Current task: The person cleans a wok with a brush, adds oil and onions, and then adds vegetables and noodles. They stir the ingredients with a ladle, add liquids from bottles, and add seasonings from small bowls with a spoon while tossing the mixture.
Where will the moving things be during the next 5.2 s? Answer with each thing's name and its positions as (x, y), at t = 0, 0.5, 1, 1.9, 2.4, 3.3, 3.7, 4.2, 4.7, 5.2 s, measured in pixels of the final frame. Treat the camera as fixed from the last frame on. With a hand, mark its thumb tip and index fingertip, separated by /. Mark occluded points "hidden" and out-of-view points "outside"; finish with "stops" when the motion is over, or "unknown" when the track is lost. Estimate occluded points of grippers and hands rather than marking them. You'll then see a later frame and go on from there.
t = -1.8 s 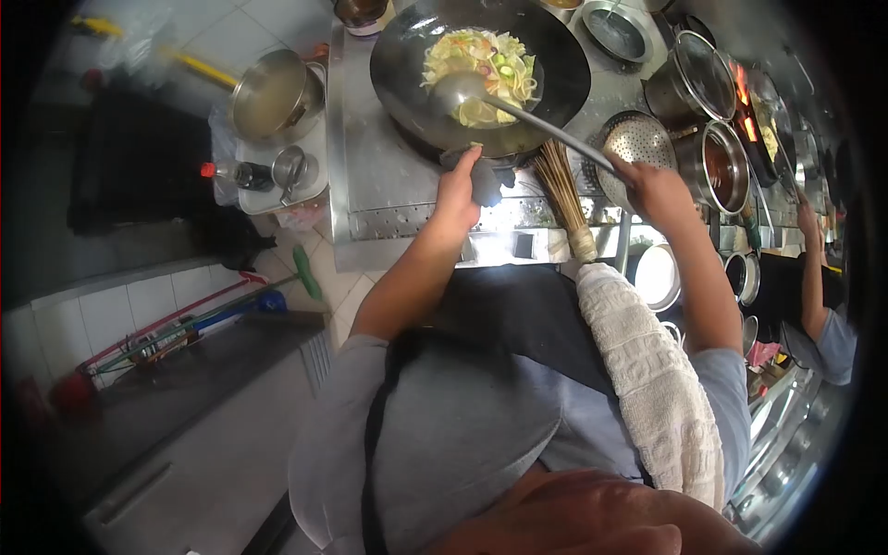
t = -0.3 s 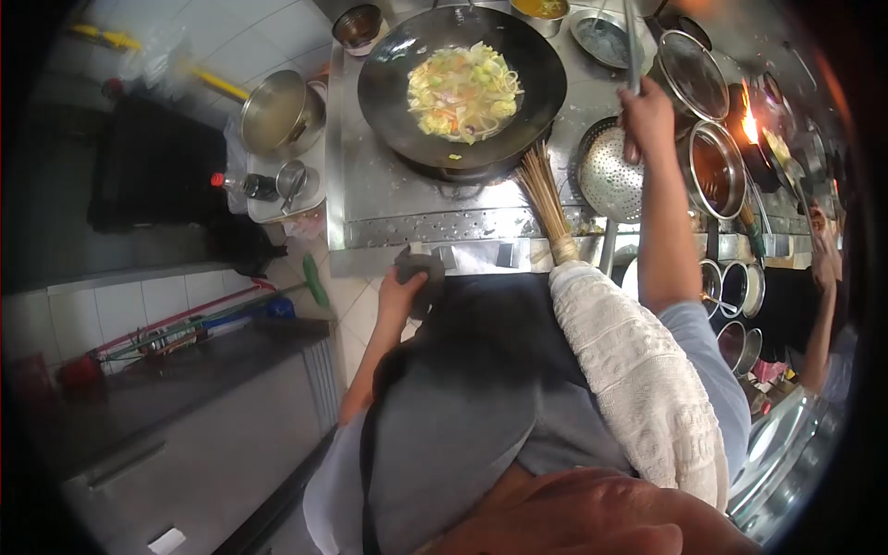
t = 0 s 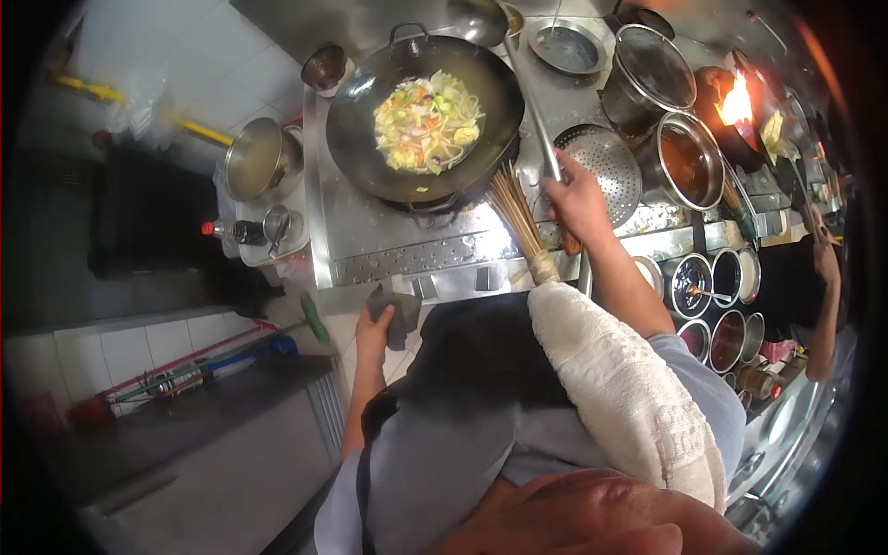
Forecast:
long steel ladle with wooden handle: (530, 104) (588, 34) (557, 210) (713, 366) (719, 361) (734, 389) (706, 343) (485, 144) (491, 159) (489, 145)
dark grey folded cloth: (395, 312) (386, 293) (389, 291) hidden hidden hidden (380, 288) stops
left hand: (390, 305)/(384, 298) (384, 294)/(364, 291) (381, 295)/(363, 283) (522, 392)/(531, 387) (494, 396)/(499, 389) (501, 374)/(507, 368) (482, 323)/(485, 314) (454, 209)/(452, 198) (446, 222)/(446, 204) (446, 213)/(452, 200)
right hand: (547, 179)/(552, 152) (578, 62)/(582, 66) (547, 277)/(551, 258) (684, 392)/(696, 382) (699, 378)/(696, 378) (724, 412)/(719, 415) (705, 412)/(700, 388) (519, 210)/(521, 181) (569, 233)/(541, 192) (507, 205)/(513, 167)

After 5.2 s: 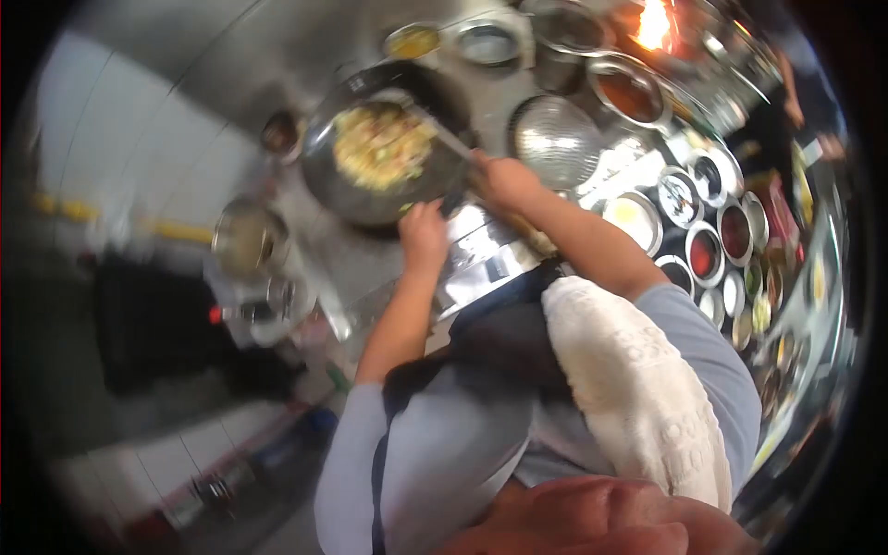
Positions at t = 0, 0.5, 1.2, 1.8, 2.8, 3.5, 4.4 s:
long steel ladle with wooden handle: (452, 142) (542, 174) (702, 265) (682, 229) (440, 152) (416, 155) (425, 162)
left hand: (437, 215)/(438, 202) (445, 234)/(446, 219) (556, 315)/(565, 308) (558, 324)/(562, 317) (396, 294)/(388, 278) (436, 223)/(429, 208) (356, 321)/(342, 317)
right hand: (488, 187)/(480, 154) (567, 275)/(567, 255) (687, 335)/(698, 312) (701, 315)/(683, 287) (496, 204)/(483, 171) (502, 161)/(461, 142) (458, 159)/(447, 168)

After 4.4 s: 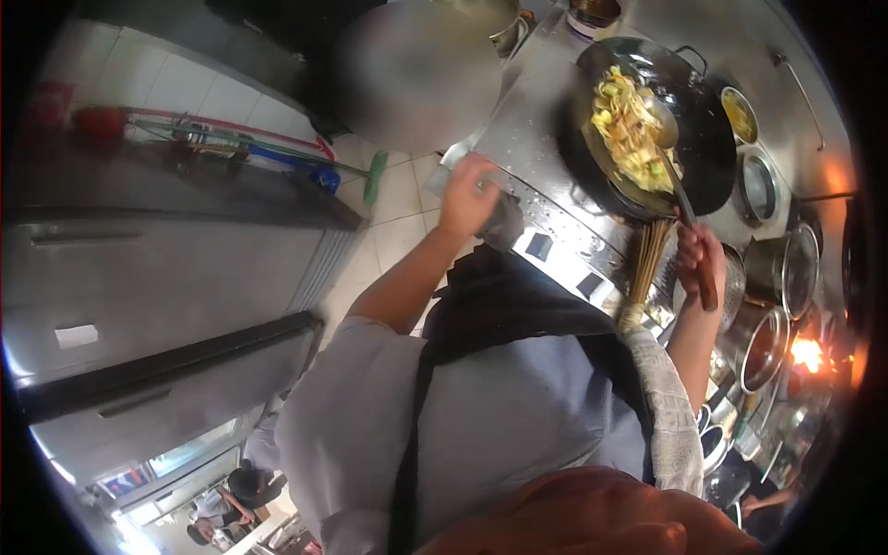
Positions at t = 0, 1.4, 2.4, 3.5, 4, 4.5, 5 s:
long steel ladle with wooden handle: (679, 191) (665, 198) (665, 225) (650, 161) (653, 170) (688, 221) (680, 164)
red-capped bottle of dark sauce: hidden (529, 23) (568, 27) (411, 20) (379, 49) (403, 57) (399, 53)
left hand: (494, 182)/(491, 166) (509, 32)/(525, 8) (586, 38)/(601, 36) (435, 32)/(409, 10) (394, 43)/(372, 36) (417, 54)/(395, 41) (545, 211)/(579, 204)
right hand: (693, 226)/(680, 216) (635, 266)/(643, 254) (655, 278)/(652, 283) (631, 197)/(638, 189) (624, 246)/(649, 220) (650, 286)/(679, 266) (565, 335)/(619, 322)

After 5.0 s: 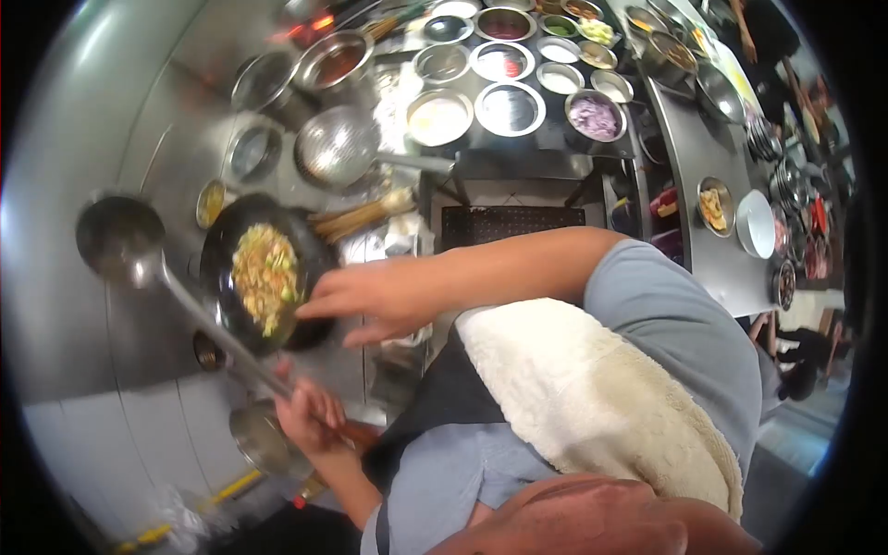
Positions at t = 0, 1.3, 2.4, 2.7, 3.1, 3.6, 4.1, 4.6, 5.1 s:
long steel ladle with wooden handle: (211, 326) (543, 123) (588, 85) (574, 104) (577, 96) (563, 104) (552, 119) (577, 98) (586, 94)
small metal seasoning spoon: hidden (607, 56) (619, 33) (604, 57) (615, 42) (581, 65) (572, 67) (618, 46) (617, 91)
left hand: (295, 393)/(288, 362) (588, 199)/(574, 194) (607, 121)/(598, 123) (599, 147)/(590, 148) (600, 136)/(590, 137) (593, 150)/(583, 151) (587, 169)/(576, 170) (601, 134)/(591, 139) (609, 139)/(599, 140)
right hand: (357, 330)/(312, 303) (613, 46)/(608, 53) (631, 33)/(625, 34) (612, 46)/(608, 52) (636, 37)/(626, 39) (589, 50)/(585, 55) (589, 52)/(581, 59) (632, 41)/(626, 45) (630, 79)/(624, 86)

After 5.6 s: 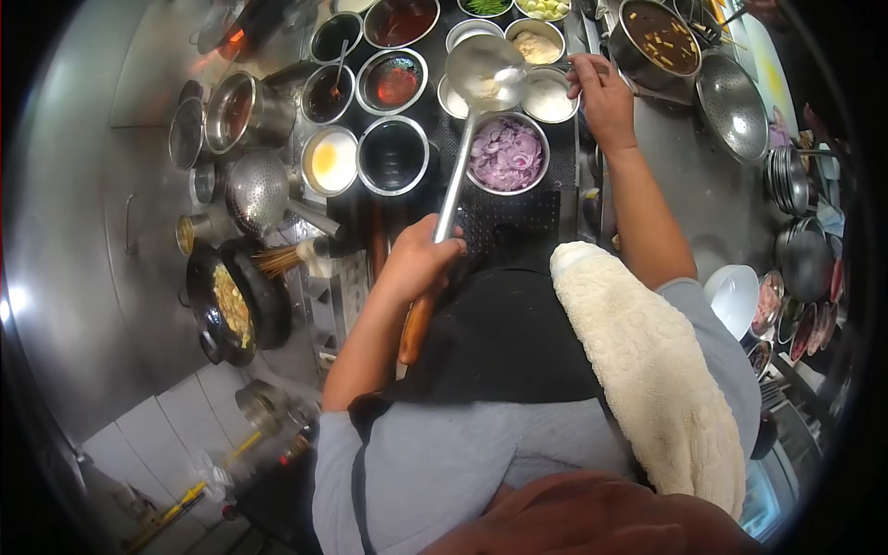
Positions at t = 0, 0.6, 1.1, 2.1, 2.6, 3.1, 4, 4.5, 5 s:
long steel ladle with wooden handle: (457, 176) (446, 179) (390, 193) (221, 310) (221, 340) (227, 304) (219, 298) (226, 338) (214, 327)
small metal seasoning spoon: (544, 71) (554, 93) (559, 105) hidden hidden hidden hidden hidden hidden
left hand: (459, 243)/(454, 236) (454, 246)/(450, 238) (412, 257)/(412, 248) (318, 377)/(320, 364) (279, 382)/(280, 367) (252, 318)/(248, 320) (261, 354)/(252, 350) (319, 385)/(316, 380) (330, 390)/(327, 384)
right hand: (587, 59)/(574, 63) (598, 82)/(586, 84) (585, 127)/(574, 98) (247, 309)/(242, 301) (229, 333)/(236, 332) (244, 280)/(234, 279) (257, 293)/(237, 284) (248, 331)/(232, 325) (252, 327)/(234, 314)

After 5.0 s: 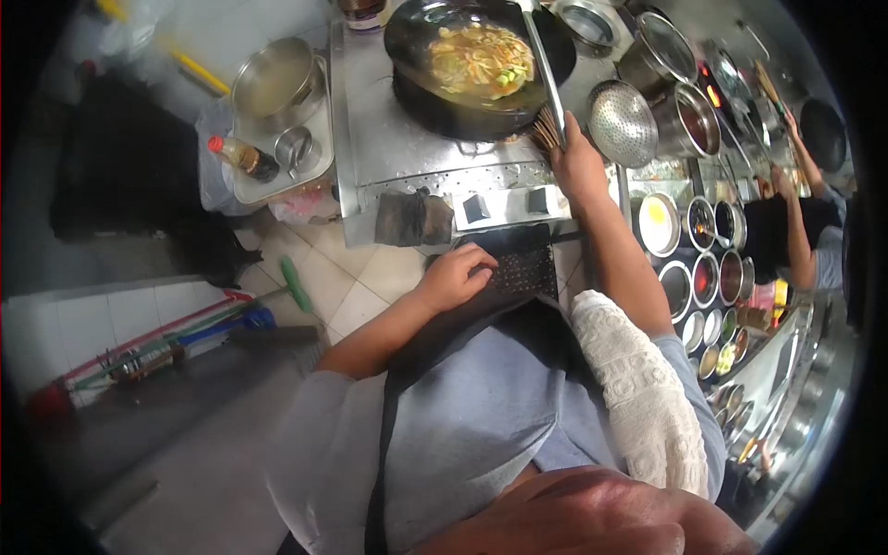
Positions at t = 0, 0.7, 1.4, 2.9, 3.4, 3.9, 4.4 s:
long steel ladle with wooden handle: (544, 69) (683, 353) (676, 373) (547, 59) (541, 72) (571, 60) (549, 77)
left hand: (487, 274)/(491, 265) (563, 294)/(565, 288) (563, 296)/(566, 292) (473, 192)/(472, 186) (473, 195)/(472, 189) (487, 189)/(485, 182) (479, 196)/(477, 190)
right hand: (560, 146)/(569, 115) (641, 397)/(658, 386) (635, 410)/(637, 401) (578, 118)/(575, 94) (572, 116)/(563, 117) (599, 108)/(594, 89) (592, 124)/(579, 122)

